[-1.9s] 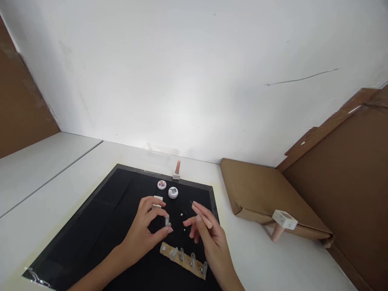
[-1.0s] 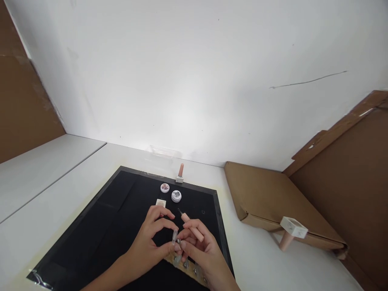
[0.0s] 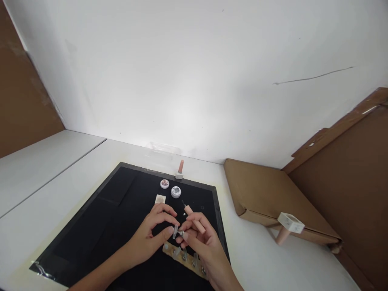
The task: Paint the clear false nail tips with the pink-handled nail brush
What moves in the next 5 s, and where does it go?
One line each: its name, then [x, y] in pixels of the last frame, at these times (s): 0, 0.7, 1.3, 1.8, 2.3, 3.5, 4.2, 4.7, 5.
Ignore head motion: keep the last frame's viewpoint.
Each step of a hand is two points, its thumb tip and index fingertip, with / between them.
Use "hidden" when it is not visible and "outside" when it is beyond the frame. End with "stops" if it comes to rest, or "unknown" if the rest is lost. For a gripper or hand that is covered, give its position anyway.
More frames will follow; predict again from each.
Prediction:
right hand: [182, 230]/[187, 222] [184, 232]/[188, 228] [182, 236]/[184, 237] [184, 236]/[184, 235] [183, 234]/[184, 232] [182, 231]/[183, 232] [188, 226]/[183, 223] stops

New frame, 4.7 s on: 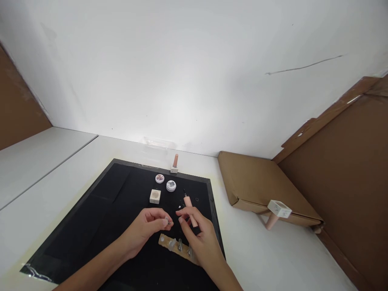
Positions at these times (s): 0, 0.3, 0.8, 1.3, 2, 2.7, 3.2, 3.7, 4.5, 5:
pink-handled nail brush: [190, 209] [191, 209] [191, 211] [183, 216] [184, 216] [187, 214] [187, 215] [184, 215] [198, 206] [204, 203]
clear false nail tip on a metal stand: [167, 221] [169, 221] [169, 221] [171, 225] [172, 226] [169, 225] [170, 225] [170, 226] [169, 224] [164, 233]
left hand: [172, 220]/[172, 221] [171, 219]/[175, 219] [171, 219]/[175, 219] [175, 223]/[179, 231] [174, 226]/[179, 232] [170, 228]/[174, 230] [172, 226]/[174, 230] [171, 223]/[175, 226] [175, 227]/[175, 225] [166, 234]/[166, 233]
right hand: [182, 217]/[176, 216] [182, 217]/[177, 216] [181, 220]/[177, 219] [175, 229]/[168, 228] [176, 229]/[170, 230] [179, 226]/[173, 223] [179, 228]/[172, 225] [178, 226]/[170, 228] [188, 215]/[184, 211] [193, 212]/[189, 208]

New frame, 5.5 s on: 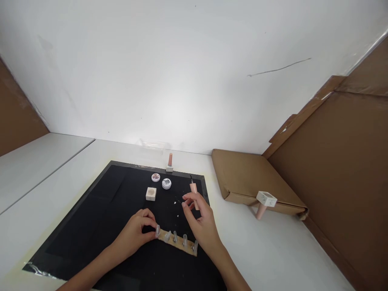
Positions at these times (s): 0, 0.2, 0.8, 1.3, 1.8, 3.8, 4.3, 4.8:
pink-handled nail brush: [195, 194] [195, 194] [194, 194] [194, 195] [193, 194] [220, 234] [199, 244] [203, 240]
clear false nail tip on a metal stand: [167, 237] [167, 237] [167, 237] [168, 236] [168, 233] [167, 218] [172, 223] [173, 230]
left hand: [158, 233]/[161, 232] [156, 234]/[161, 230] [162, 243]/[180, 220] [160, 236]/[179, 221] [162, 234]/[178, 214] [166, 215]/[172, 191] [164, 219]/[174, 196] [165, 224]/[176, 201]
right hand: [186, 202]/[182, 198] [186, 202]/[182, 198] [186, 203]/[182, 200] [185, 204]/[180, 199] [185, 204]/[180, 200] [204, 250]/[206, 245] [182, 254]/[183, 257] [186, 250]/[186, 252]

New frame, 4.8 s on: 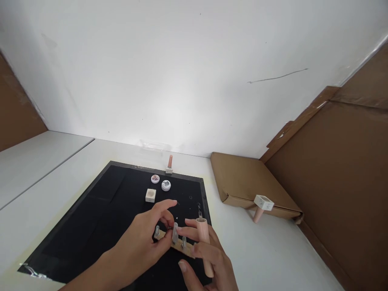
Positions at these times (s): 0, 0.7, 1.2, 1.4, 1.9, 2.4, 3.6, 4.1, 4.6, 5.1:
pink-handled nail brush: [204, 242] [205, 250] [204, 258] [204, 260] [206, 262] [187, 237] [172, 217] [202, 233] [204, 238] [221, 222]
clear false nail tip on a metal stand: [156, 233] [156, 233] [156, 233] [156, 233] [156, 233] [156, 233] [156, 233] [156, 233] [156, 228] [160, 204]
clear false nail tip on a metal stand: [174, 232] [175, 236] [177, 240] [178, 242] [177, 243] [171, 244] [165, 235] stops
left hand: [166, 226]/[178, 203] [165, 228]/[178, 206] [167, 232]/[181, 209] [167, 233]/[183, 211] [166, 234]/[181, 211] [161, 241]/[176, 216] [153, 237]/[160, 217] [158, 231]/[160, 233] [158, 229]/[160, 232] [163, 202]/[166, 202]
right hand: [188, 253]/[188, 254] [191, 263]/[190, 266] [194, 270]/[191, 282] [194, 268]/[192, 282] [195, 271]/[194, 290] [177, 257]/[172, 254] [172, 242]/[162, 235] [196, 254]/[191, 237] [199, 257]/[194, 246] [213, 232]/[209, 229]

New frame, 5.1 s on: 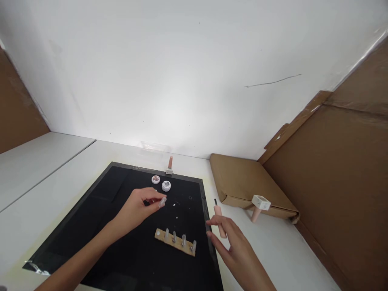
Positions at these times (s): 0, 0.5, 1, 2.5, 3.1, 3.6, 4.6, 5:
pink-handled nail brush: [219, 220] [243, 175] [220, 164] [211, 160] [213, 161] [207, 165] [205, 164] [208, 170]
clear false nail tip on a metal stand: [162, 202] [180, 166] [184, 173] [183, 175] [182, 167] [180, 165] stops
left hand: [164, 201]/[167, 201] [182, 167]/[188, 168] [184, 171]/[190, 173] [181, 173]/[188, 174] [179, 166]/[181, 176] [177, 164]/[180, 173] [177, 165]/[178, 176] [177, 165]/[183, 170]
right hand: [212, 230]/[208, 226] [229, 176]/[221, 159] [217, 161]/[206, 157] [208, 152]/[206, 159] [210, 161]/[207, 155] [203, 165]/[201, 159] [201, 166]/[198, 158] [203, 168]/[200, 167]

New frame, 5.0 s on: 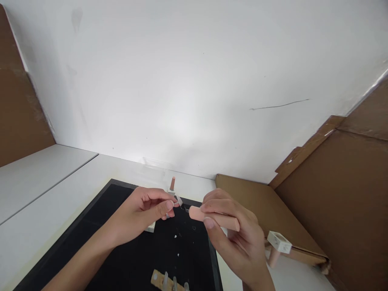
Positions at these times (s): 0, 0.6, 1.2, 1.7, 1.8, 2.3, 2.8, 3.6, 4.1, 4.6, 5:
clear false nail tip on a metal stand: [178, 200] [177, 200] [178, 203] [176, 209] [176, 209] [175, 210] [177, 211] [176, 211] [176, 209] [173, 204] [176, 204]
right hand: [205, 213]/[201, 215] [205, 215]/[201, 216] [210, 213]/[206, 215] [206, 212]/[201, 213] [209, 213]/[206, 212] [208, 210]/[205, 209] [203, 221]/[196, 219] [205, 211]/[200, 207] [206, 209]/[202, 207] [205, 211]/[201, 210] [203, 212]/[199, 209]

